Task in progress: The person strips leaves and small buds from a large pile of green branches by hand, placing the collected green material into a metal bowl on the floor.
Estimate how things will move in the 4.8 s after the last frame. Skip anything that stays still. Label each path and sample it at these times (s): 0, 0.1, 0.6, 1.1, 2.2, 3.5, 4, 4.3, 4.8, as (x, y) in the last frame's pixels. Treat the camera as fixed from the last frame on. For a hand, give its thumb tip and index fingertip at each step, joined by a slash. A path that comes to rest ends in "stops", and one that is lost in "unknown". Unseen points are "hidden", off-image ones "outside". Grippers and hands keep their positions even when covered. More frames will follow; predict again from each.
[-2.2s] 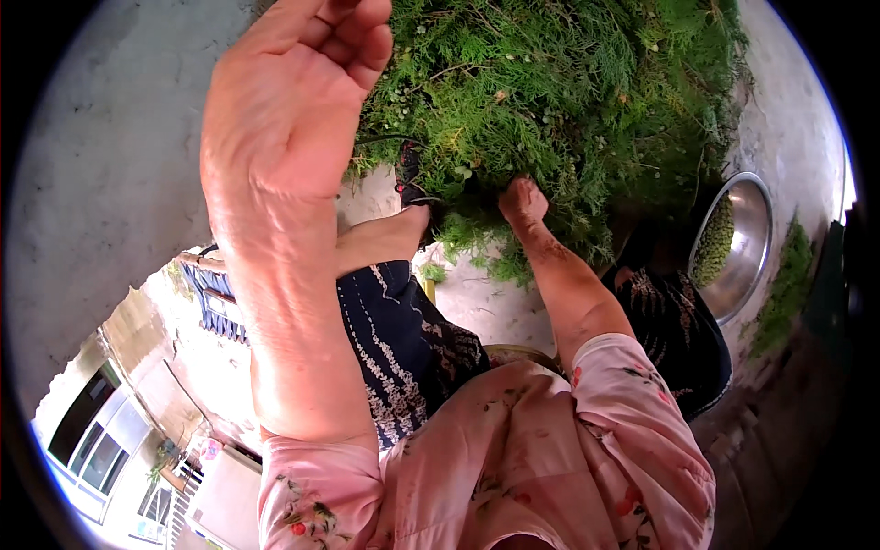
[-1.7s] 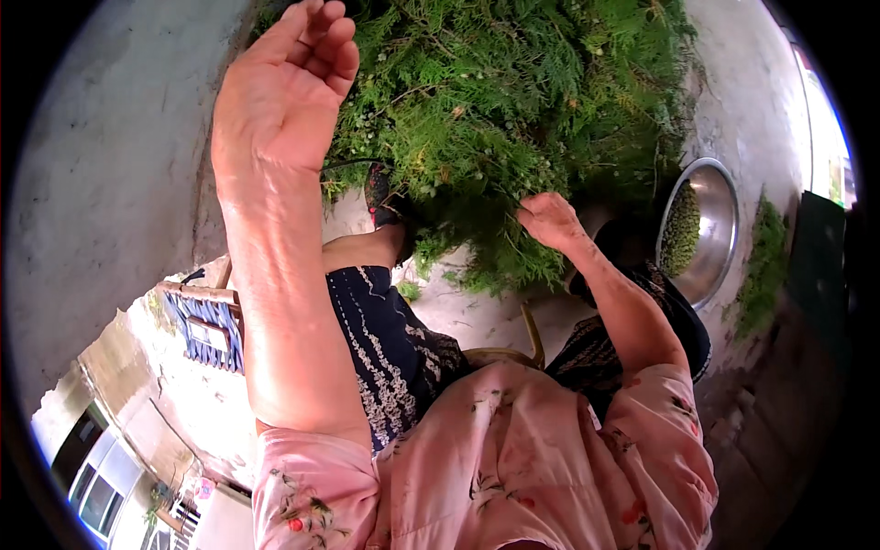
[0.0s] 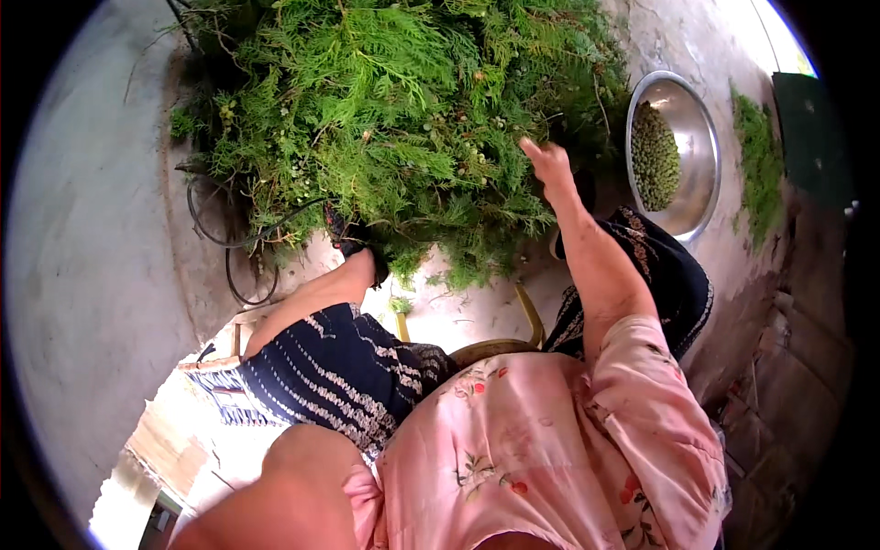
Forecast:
bundle of green cypress branches: (440, 172) (440, 172) (440, 172) (442, 151) (472, 198) outside (412, 74) hidden hidden
right hand: (519, 141)/(529, 147) (533, 162)/(545, 169) (519, 186)/(514, 156) (460, 173)/(478, 159) (508, 226)/(536, 229) unknown

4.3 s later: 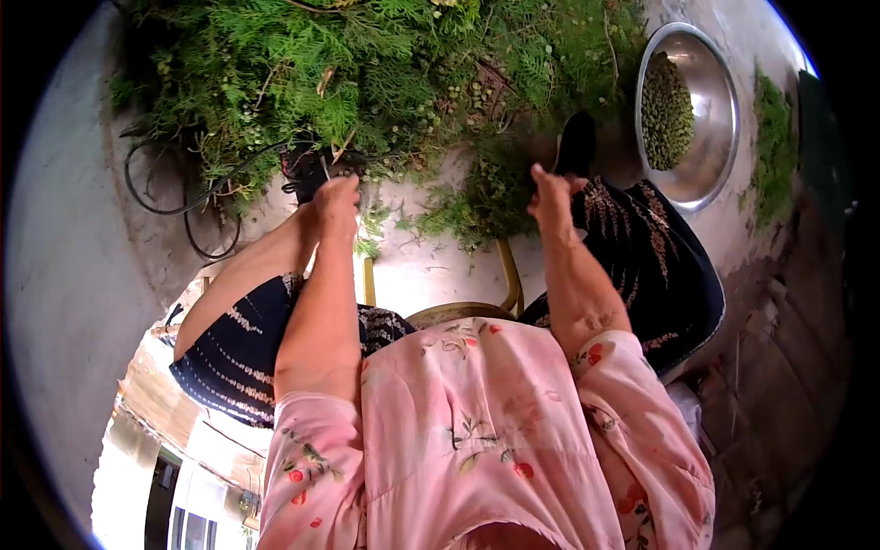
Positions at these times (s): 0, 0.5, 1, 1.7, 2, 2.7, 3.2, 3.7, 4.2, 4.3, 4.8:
short bare brown twig: (495, 76) (495, 76) (480, 83) (492, 119) (547, 122) hidden hidden hidden hidden hidden hidden
thin leafy cypress branch with green cones: hidden hidden hidden (394, 123) (393, 124) (388, 148) (422, 177) (474, 214) (451, 210) (460, 228) (274, 162)
thick woody stem with a green sprig: hidden hidden hidden (407, 137) (408, 138) (416, 177) (461, 181) (599, 230) (680, 337) (724, 346) (606, 237)
left hand: (354, 176)/(353, 178) (401, 219)/(389, 223) (353, 160)/(334, 162) (399, 146)/(403, 160) (397, 146)/(400, 157) (404, 187)/(415, 194) (508, 290)/(510, 293) (464, 191)/(470, 192) (492, 163)/(500, 166) (509, 188)/(510, 194) (393, 132)/(375, 165)
right hand: (534, 166)/(539, 174) (481, 191)/(496, 188) (479, 96)/(488, 86) (484, 140)/(483, 122) (551, 119)/(543, 95) (779, 183)/(764, 167) (475, 206)/(459, 219) (596, 297)/(564, 298) (649, 402)/(618, 394) (680, 404)/(648, 391) (596, 276)/(567, 267)

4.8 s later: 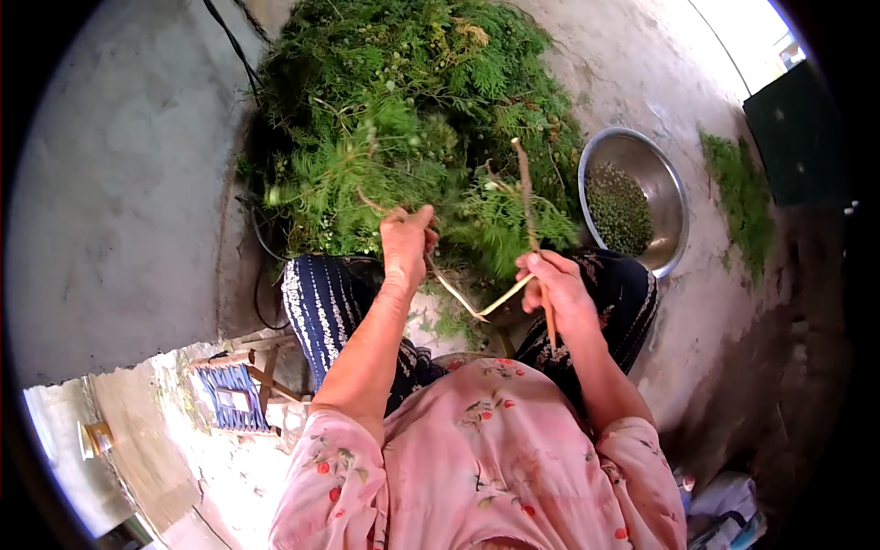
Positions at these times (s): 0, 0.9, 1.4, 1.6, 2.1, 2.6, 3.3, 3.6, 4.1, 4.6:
thin leafy cypress branch with green cones: (378, 203) (415, 201) (413, 210) (433, 213) (440, 221) (419, 207) (436, 206) (457, 211) (438, 215) (444, 212)
thick woody stem with a green sprig: (532, 234) (444, 195) (436, 189) (456, 193) (456, 206) (421, 225) (507, 221) (529, 214) (523, 223) (506, 235)
left hand: (428, 205)/(420, 218) (422, 201)/(432, 190) (440, 206)/(438, 220) (457, 221)/(449, 234) (456, 223)/(454, 231) (399, 188)/(412, 190) (442, 208)/(445, 218) (445, 221)/(445, 229) (432, 229)/(440, 236) (431, 225)/(428, 236)
right hand: (533, 255)/(521, 261) (457, 243)/(437, 250) (475, 227)/(478, 216) (468, 209)/(477, 192) (525, 178)/(522, 171) (459, 248)/(455, 249) (506, 235)/(493, 243) (523, 214)/(514, 220) (520, 242)/(504, 249) (513, 269)/(496, 289)

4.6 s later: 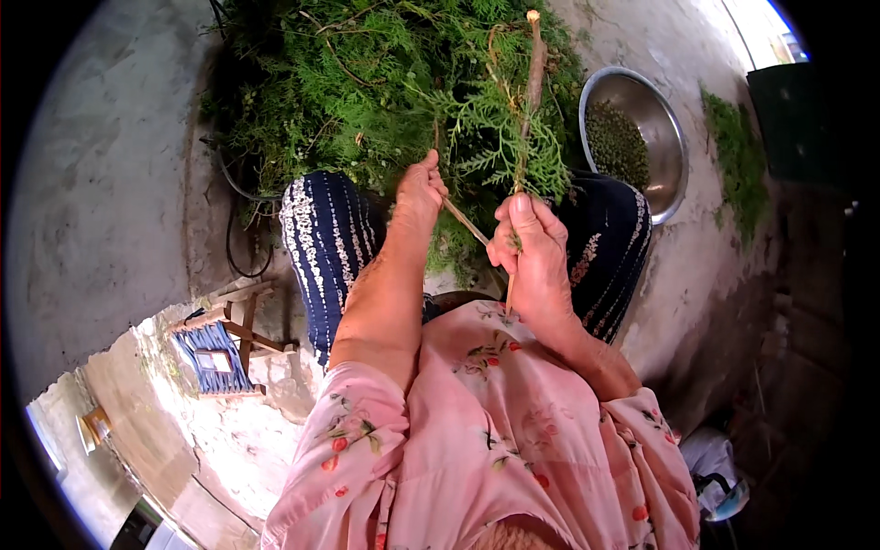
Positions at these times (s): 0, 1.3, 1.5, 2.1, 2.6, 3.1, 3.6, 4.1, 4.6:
thin leafy cypress branch with green cones: (435, 137) (406, 75) (400, 67) (428, 65) (450, 29) (420, 47) (413, 42) (421, 39) (423, 37)
thick woody stem with a green sprig: (523, 158) (576, 204) (598, 171) hidden hidden hidden hidden hidden hidden
left hand: (420, 152)/(417, 163) (391, 143)/(417, 140) (379, 136)/(404, 117) (412, 110)/(424, 115) (418, 71)/(418, 73) (417, 42)/(404, 41) (413, 41)/(416, 40) (429, 42)/(428, 38) (431, 40)/(430, 31)
right hand: (531, 198)/(508, 220) (600, 227)/(575, 226) (653, 209)/(638, 210) (493, 46)/(470, 68) (448, 20)/(460, 41) (408, 89)/(412, 88) (448, 31)/(445, 24) (436, 38)/(432, 39) (450, 34)/(438, 36)

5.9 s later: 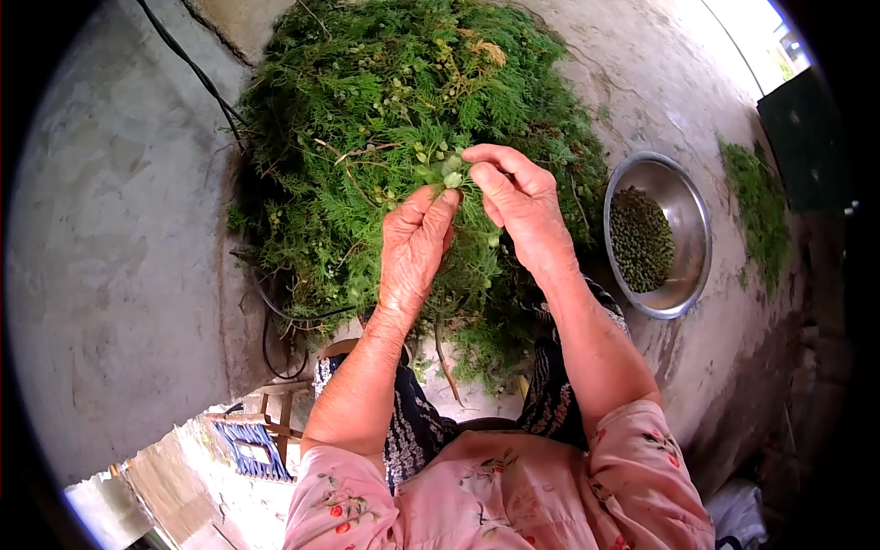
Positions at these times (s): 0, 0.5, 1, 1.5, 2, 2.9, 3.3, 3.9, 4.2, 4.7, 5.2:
thin leafy cypress branch with green cones: (447, 206) (450, 219) (433, 211) (456, 223) (461, 216) (446, 214) (446, 221) (433, 238) (436, 240) (453, 217) (453, 221)
handful of small green cones: hidden (507, 183) (510, 255) hidden hidden hidden (523, 177) (498, 217) (486, 236) (466, 266) hidden
left hand: (454, 196)/(460, 209) (440, 193)/(441, 218) (403, 177)/(405, 201) (472, 225)/(470, 207) (472, 216)/(471, 214) (448, 213)/(448, 202) (438, 207)/(449, 204) (404, 197)/(418, 195) (404, 204)/(419, 205) (443, 220)/(447, 215) (455, 220)/(458, 234)
right hand: (475, 171)/(466, 163) (514, 156)/(510, 157) (493, 224)/(484, 220) (480, 213)/(479, 175) (500, 181)/(481, 177) (477, 185)/(479, 178) (519, 153)/(515, 150) (456, 232)/(454, 234) (434, 236)/(428, 240) (442, 230)/(442, 240) (528, 162)/(529, 157)

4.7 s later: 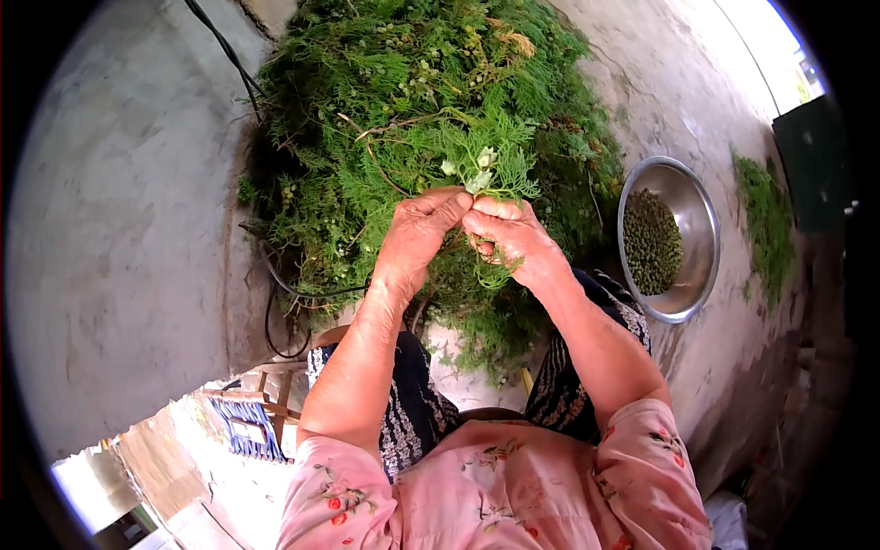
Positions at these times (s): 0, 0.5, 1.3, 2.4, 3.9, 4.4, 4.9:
thin leafy cypress branch with green cones: (478, 199) (478, 203) (472, 216) (465, 221) (482, 218) (493, 222) (496, 220)
handful of small green cones: (488, 249) hidden hidden hidden hidden hidden (557, 187)
left hand: (468, 201)/(472, 197) (480, 202)/(481, 217) (477, 204)/(471, 217) (481, 220)/(486, 216) (486, 205)/(484, 210) (488, 207)/(488, 221) (493, 195)/(490, 203)
right hand: (466, 211)/(466, 221) (557, 151)/(558, 146) (483, 195)/(488, 188) (475, 210)/(484, 202) (487, 194)/(484, 175) (495, 185)/(486, 188) (565, 146)/(544, 152)

